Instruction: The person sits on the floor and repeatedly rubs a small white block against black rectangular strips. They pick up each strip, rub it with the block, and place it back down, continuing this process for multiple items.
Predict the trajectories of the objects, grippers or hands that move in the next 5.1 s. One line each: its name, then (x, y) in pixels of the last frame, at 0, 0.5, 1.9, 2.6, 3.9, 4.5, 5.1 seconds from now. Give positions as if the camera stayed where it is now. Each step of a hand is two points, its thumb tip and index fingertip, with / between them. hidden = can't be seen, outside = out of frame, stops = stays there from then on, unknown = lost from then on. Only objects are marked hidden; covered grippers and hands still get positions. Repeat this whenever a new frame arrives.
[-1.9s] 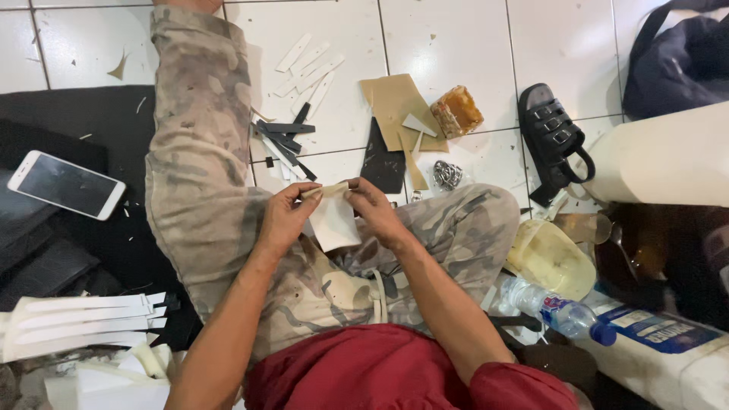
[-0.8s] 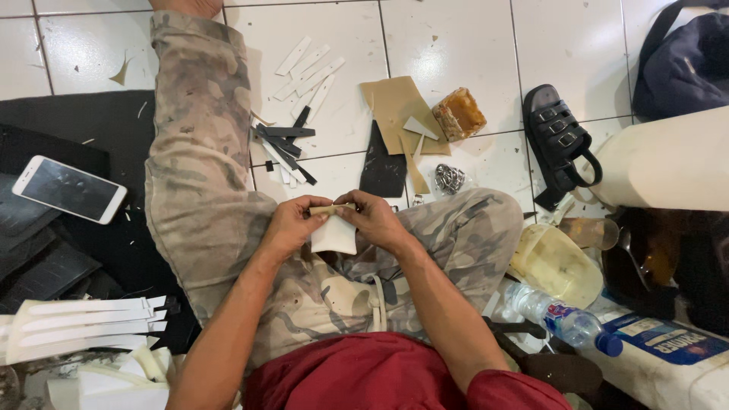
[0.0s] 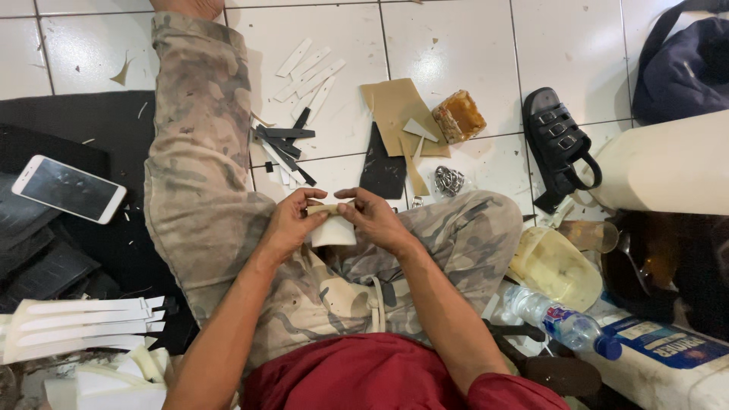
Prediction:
small white foam block: (331, 223) (332, 218) (336, 214) (356, 206) (422, 154) (413, 150) (455, 118)
black sheet offcut: (383, 167) (383, 167) (383, 167) (383, 167) (392, 167) (385, 108) (383, 105)
tan sheet: (402, 115) (402, 115) (402, 115) (402, 115) (402, 115) (407, 62) (409, 63)
white triangular scrap: (418, 129) (418, 129) (418, 129) (418, 129) (418, 129) (415, 78) (417, 76)
left hand: (330, 217)/(328, 196) (325, 215)/(326, 203) (334, 224)/(329, 200) (343, 202)/(344, 197) (391, 177)/(397, 149) (377, 120)/(375, 85) (290, 138)/(282, 133)
right hand: (338, 207)/(337, 199) (336, 217)/(334, 206) (343, 218)/(338, 208) (363, 210)/(364, 200) (423, 156)/(431, 155) (414, 153)/(422, 153) (452, 122)/(462, 117)

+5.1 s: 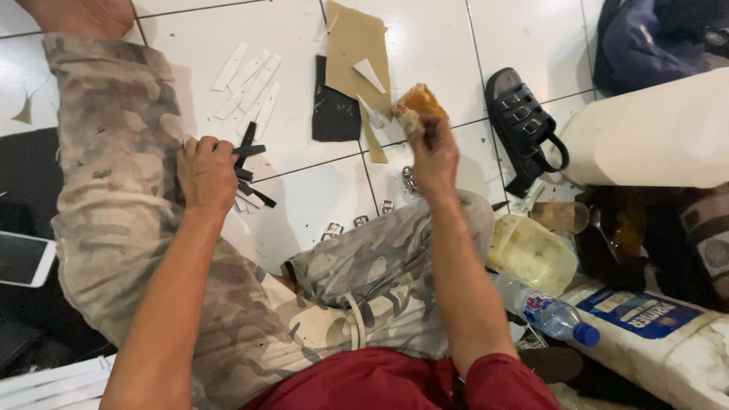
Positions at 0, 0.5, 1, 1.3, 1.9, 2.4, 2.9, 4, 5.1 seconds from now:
small white foam block: (410, 121) (431, 111) (429, 107) (441, 105) (421, 127) (362, 155) (329, 176) (310, 185) (339, 157)
black strip: (257, 195) (259, 192) (298, 209) (302, 202) (301, 193) (304, 183) (309, 184) (305, 192) (313, 183)
left hand: (238, 156)/(227, 152) (262, 190)/(256, 193) (294, 218)/(289, 205) (297, 210)/(296, 207) (292, 205)/(292, 198) (292, 199)/(292, 192) (297, 215)/(300, 199) (305, 225)/(301, 205) (303, 224)/(301, 201)
right hand: (408, 126)/(418, 118) (430, 113)/(435, 105) (426, 113)/(427, 101) (436, 112)/(449, 96) (417, 133)/(425, 123) (365, 157)/(363, 149) (327, 183)/(330, 170) (308, 194)/(306, 178) (340, 160)/(345, 149)

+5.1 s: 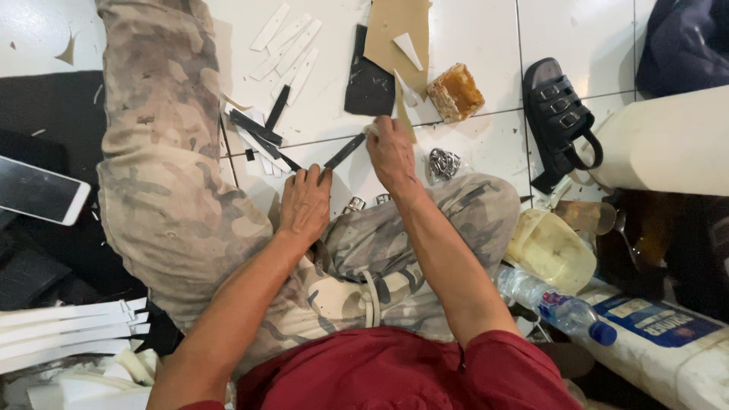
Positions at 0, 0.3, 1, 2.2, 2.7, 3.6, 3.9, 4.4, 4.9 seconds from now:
small white foam block: (371, 131) (346, 153) (342, 158) (464, 83) (488, 80) (447, 119) (418, 126) (359, 147) (335, 155)
black strip: (343, 154) (336, 160) (345, 143) (332, 123) (312, 102) stops
black strip: (255, 128) (255, 128) (255, 128) (255, 128) (256, 129) (259, 132) (330, 146) (338, 153) (330, 161)
left hand: (329, 194)/(329, 171) (327, 195)/(331, 174) (328, 153)/(343, 155) (321, 131)/(323, 112) (289, 120)/(288, 93) (262, 136)/(262, 138) (344, 153)/(339, 147) (322, 188)/(323, 166) (317, 199)/(325, 171)
right hand: (372, 134)/(378, 124) (345, 159)/(347, 144) (340, 173)/(345, 163) (460, 89)/(468, 79) (480, 85)/(493, 76) (442, 123)/(455, 119) (415, 128)/(422, 119) (354, 152)/(360, 138) (333, 162)/(336, 146)

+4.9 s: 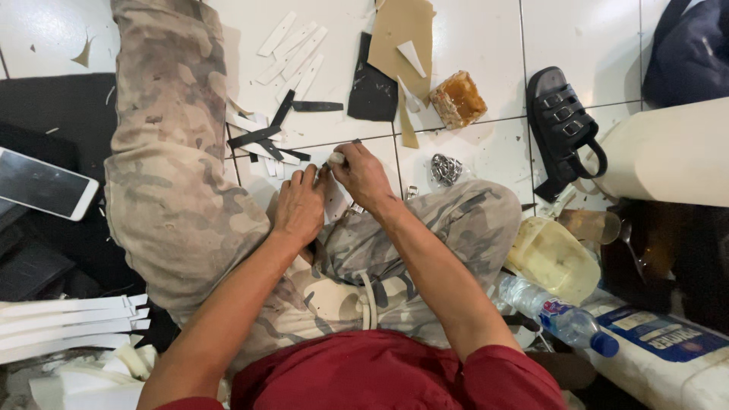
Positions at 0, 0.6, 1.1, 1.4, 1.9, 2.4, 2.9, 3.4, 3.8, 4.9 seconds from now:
small white foam block: (336, 158) (332, 161) (358, 141) (354, 141) (329, 160) (404, 128) (486, 93) (470, 93) (478, 106) (439, 129)
black strip: (330, 164) (329, 165) (337, 158) (336, 158) (342, 152) (343, 152) (342, 153) (339, 144) (332, 134) (330, 133)
black strip: (282, 110) (282, 110) (282, 110) (282, 110) (282, 110) (282, 110) (282, 110) (282, 110) (282, 110) (250, 91)
left hand: (317, 201)/(325, 174) (317, 204)/(326, 182) (316, 202)/(324, 172) (316, 202)/(325, 171) (316, 164)/(334, 153) (326, 161)/(341, 161) (331, 152)/(334, 145) (332, 153)/(341, 135) (325, 135)/(330, 117) (252, 104)/(243, 98)
right hand: (334, 165)/(337, 150) (333, 167)/(334, 153) (357, 146)/(362, 133) (354, 145)/(357, 132) (338, 171)/(335, 159) (330, 189)/(332, 172) (478, 99)/(490, 91) (468, 101)/(473, 89) (472, 111)/(484, 107) (442, 128)/(448, 126)

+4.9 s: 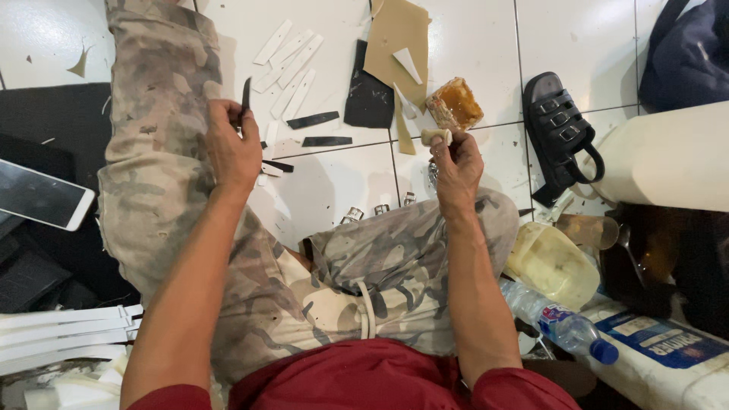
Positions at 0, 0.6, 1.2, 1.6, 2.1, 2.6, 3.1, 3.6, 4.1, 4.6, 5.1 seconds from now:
small white foam block: (435, 137) (380, 161) (383, 158) (379, 161) (349, 166) (350, 159) (358, 149) (374, 135) (362, 152) (335, 175) (357, 174)
black strip: (245, 100) (349, 165) (345, 169) (344, 166) (336, 174) (336, 173) (337, 171) (341, 167) (339, 171) (341, 167) (349, 161)
left hand: (247, 113)/(238, 108) (343, 173)/(340, 162) (328, 185)/(322, 180) (326, 182)/(322, 177) (323, 187)/(314, 184) (323, 188)/(314, 184) (322, 187)/(314, 183) (322, 188)/(314, 184) (321, 189)/(314, 185) (321, 188)/(315, 184) (321, 169)/(344, 172)
right hand: (438, 136)/(444, 133) (375, 165)/(384, 157) (378, 162)/(387, 156) (375, 164)/(382, 156) (346, 171)/(349, 157) (349, 167)/(351, 152) (357, 156)/(360, 142) (373, 141)/(380, 132) (358, 158)/(365, 148) (336, 181)/(339, 167) (333, 190)/(339, 178)

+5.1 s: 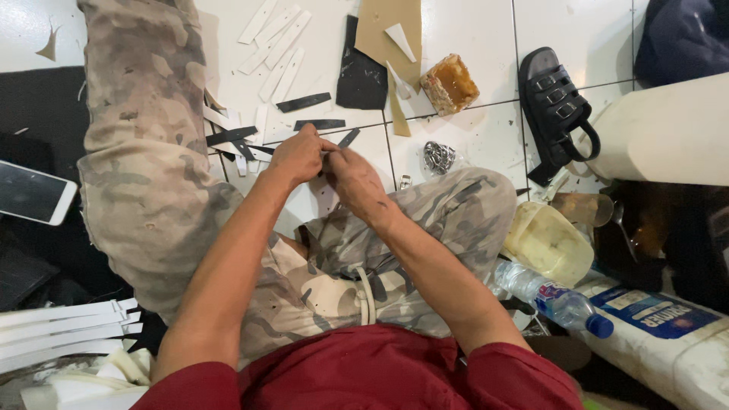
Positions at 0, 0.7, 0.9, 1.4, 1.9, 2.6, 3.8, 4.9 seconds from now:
small white foam block: (352, 158) (390, 154) (424, 139) (421, 131) (418, 130) (408, 130) (458, 79) (378, 144)
black strip: (343, 145) (337, 144) (347, 150) (330, 134) (318, 136) (312, 139) stops
black strip: (231, 136) (231, 136) (231, 136) (231, 136) (231, 136) (233, 135) (312, 171) (342, 164)
left hand: (315, 154)/(338, 157) (323, 171)/(330, 160) (332, 170)/(334, 152) (311, 150)/(317, 138) (297, 145)/(298, 136) (231, 147)/(229, 127) (314, 181)/(316, 174) (328, 179)/(317, 168)
right hand: (328, 175)/(333, 163) (385, 166)/(393, 146) (418, 142)/(427, 135) (419, 131)/(427, 127) (415, 129)/(423, 126) (407, 130)/(414, 126) (457, 86)/(458, 78) (373, 151)/(378, 136)

